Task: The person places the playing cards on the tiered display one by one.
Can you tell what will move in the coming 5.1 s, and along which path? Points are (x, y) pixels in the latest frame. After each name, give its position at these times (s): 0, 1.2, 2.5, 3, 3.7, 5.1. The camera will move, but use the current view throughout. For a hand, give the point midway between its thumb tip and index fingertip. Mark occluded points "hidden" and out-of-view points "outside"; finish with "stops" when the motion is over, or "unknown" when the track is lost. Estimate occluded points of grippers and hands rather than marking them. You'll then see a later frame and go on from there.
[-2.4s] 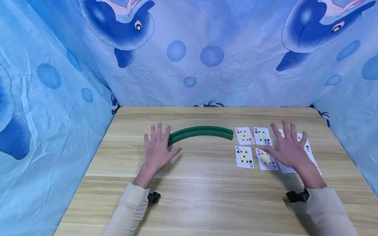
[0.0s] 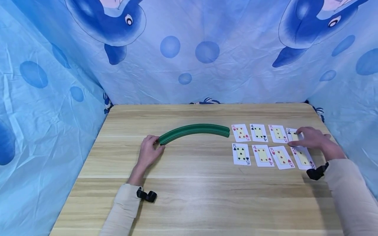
black two playing card: (295, 136) (294, 136) (298, 135) (302, 135) (303, 133) (251, 118)
right hand: (295, 139) (293, 140) (294, 134) (303, 130) (309, 128) (254, 113)

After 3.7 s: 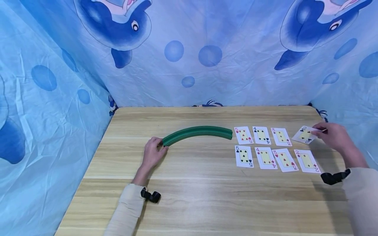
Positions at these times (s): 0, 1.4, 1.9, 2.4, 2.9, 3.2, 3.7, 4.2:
black two playing card: (305, 135) (253, 120) (229, 119) (208, 121) (191, 122) (183, 124) (173, 128) (171, 129)
right hand: (312, 130) (256, 115) (230, 112) (208, 114) (190, 116) (180, 117) (170, 121) (168, 123)

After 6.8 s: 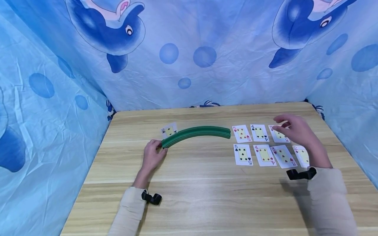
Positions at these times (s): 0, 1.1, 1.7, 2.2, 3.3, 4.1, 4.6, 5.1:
two of diamonds playing card: (302, 156) (302, 156) (305, 156) (305, 155) (311, 155) (306, 145) (288, 134) (260, 126)
right hand: (272, 124) (299, 152) (300, 159) (301, 157) (313, 150) (314, 141) (296, 129) (266, 121)

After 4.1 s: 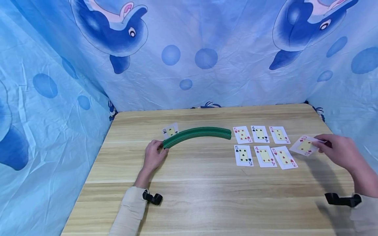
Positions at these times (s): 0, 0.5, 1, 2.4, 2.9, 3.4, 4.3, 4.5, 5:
two of diamonds playing card: (305, 146) (288, 133) (261, 126) (194, 127) (179, 132) (170, 137) stops
right hand: (314, 142) (296, 130) (266, 121) (193, 122) (176, 126) (167, 131) (169, 133) (170, 130) (182, 125)

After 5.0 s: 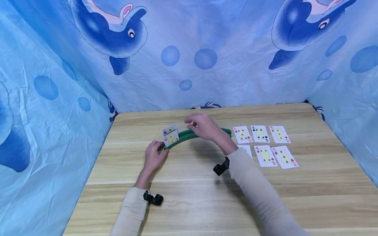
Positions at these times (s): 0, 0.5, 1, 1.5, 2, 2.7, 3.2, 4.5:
right hand: (182, 125) (208, 118) (241, 114) (265, 120) (274, 128) (274, 137) (274, 138) (279, 133)

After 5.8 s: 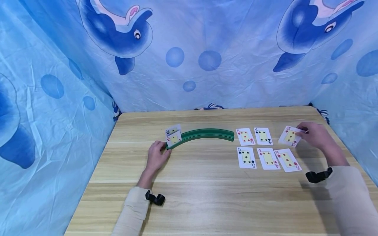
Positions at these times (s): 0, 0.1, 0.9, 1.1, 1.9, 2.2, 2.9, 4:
three of diamonds playing card: (291, 136) (292, 135) (265, 122) (254, 119) (216, 115) (203, 118) (190, 123) (190, 126)
right hand: (297, 132) (297, 130) (269, 117) (257, 113) (217, 110) (203, 112) (189, 118) (188, 120)

